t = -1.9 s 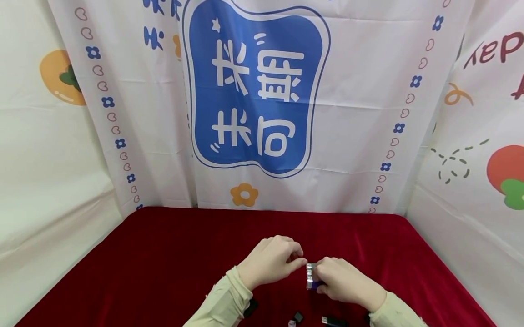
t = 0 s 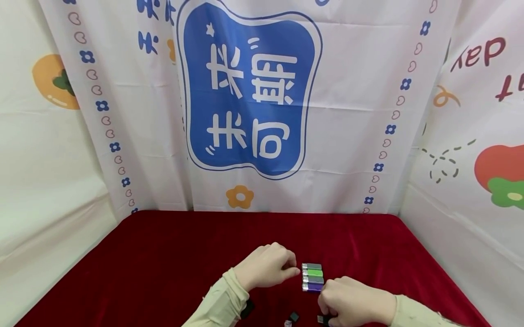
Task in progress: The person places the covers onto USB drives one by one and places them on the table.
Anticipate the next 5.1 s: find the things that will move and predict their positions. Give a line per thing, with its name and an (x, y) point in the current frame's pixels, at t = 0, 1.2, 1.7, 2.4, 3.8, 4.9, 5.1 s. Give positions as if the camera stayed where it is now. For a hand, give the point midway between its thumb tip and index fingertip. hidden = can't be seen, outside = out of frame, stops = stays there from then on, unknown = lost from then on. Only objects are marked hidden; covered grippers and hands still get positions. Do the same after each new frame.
black USB drive: (328, 320) (318, 252) (322, 245) (320, 248) stops
black USB cap: (294, 317) (294, 317) (294, 317) (295, 318) (299, 309) (301, 303) (301, 302)
left hand: (290, 272) (287, 287) (287, 300) (286, 310) (292, 314) (294, 305) (296, 306)
right hand: (324, 319) (309, 258) (314, 250) (313, 253) stops

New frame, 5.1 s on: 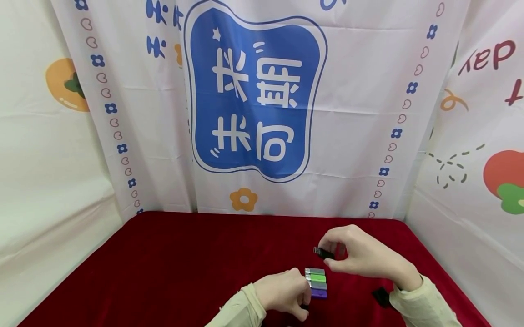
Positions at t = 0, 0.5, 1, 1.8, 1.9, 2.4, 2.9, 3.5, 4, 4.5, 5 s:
black USB cap: (304, 307) (304, 283) (302, 257) (304, 243) (305, 244) (308, 249) stops
left hand: (298, 311) (298, 286) (298, 260) (299, 247) (299, 248) (303, 253) stops

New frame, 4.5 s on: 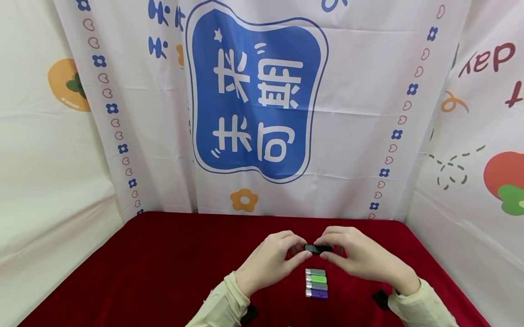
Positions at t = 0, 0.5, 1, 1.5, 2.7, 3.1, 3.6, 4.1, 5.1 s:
black USB drive: (323, 249) (323, 249) (319, 249) (320, 253) (317, 300) stops
black USB cap: (309, 248) (309, 249) (307, 248) (307, 252) (309, 300) stops
left hand: (302, 252) (302, 254) (301, 253) (300, 257) (291, 253) (291, 254) (290, 256) (289, 259) (292, 260)
right hand: (311, 254) (310, 253) (307, 252) (307, 256) (309, 303) (311, 301) (314, 307) outside outside

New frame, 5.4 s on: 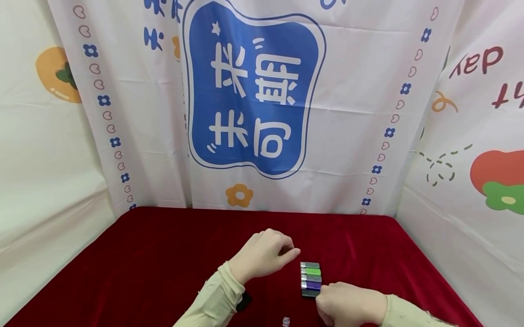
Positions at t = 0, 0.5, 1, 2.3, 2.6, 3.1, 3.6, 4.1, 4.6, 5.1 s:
purple USB drive: hidden (324, 305) (321, 265) (334, 247) (334, 247) (333, 248) (332, 247) (335, 244) (327, 251) (324, 256)
clear USB cap: (286, 322) (286, 322) (286, 322) hidden hidden hidden hidden (304, 269) (310, 248) (312, 253)
left hand: (289, 255) (286, 256) (276, 257) (283, 314) (283, 317) (278, 320) (280, 319) (299, 272) (306, 249) (308, 255)
right hand: (323, 325) (318, 307) (313, 271) (327, 253) (327, 253) (328, 253) (327, 253) (328, 251) (320, 255) (316, 261)

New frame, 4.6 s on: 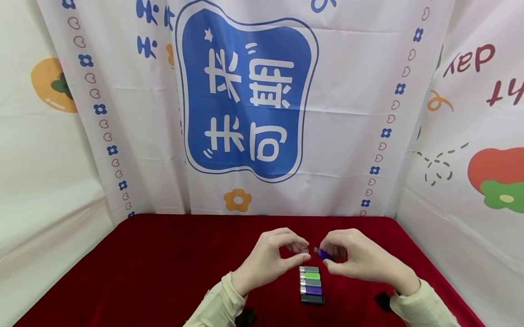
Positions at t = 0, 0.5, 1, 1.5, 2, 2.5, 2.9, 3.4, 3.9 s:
purple USB drive: (323, 254) (320, 260) (318, 258) (315, 255) (314, 254) (310, 253) (306, 258) (311, 288) (310, 304)
clear USB cap: (305, 252) (308, 257) (307, 258) (305, 253) (304, 253) (301, 252) (296, 257) (302, 288) (301, 303)
left hand: (302, 253) (303, 259) (302, 260) (299, 257) (299, 255) (297, 254) (294, 260) (274, 257) (277, 266)
right hand: (316, 259) (312, 265) (307, 263) (305, 260) (304, 258) (301, 257) (298, 261) (304, 290) (302, 308)

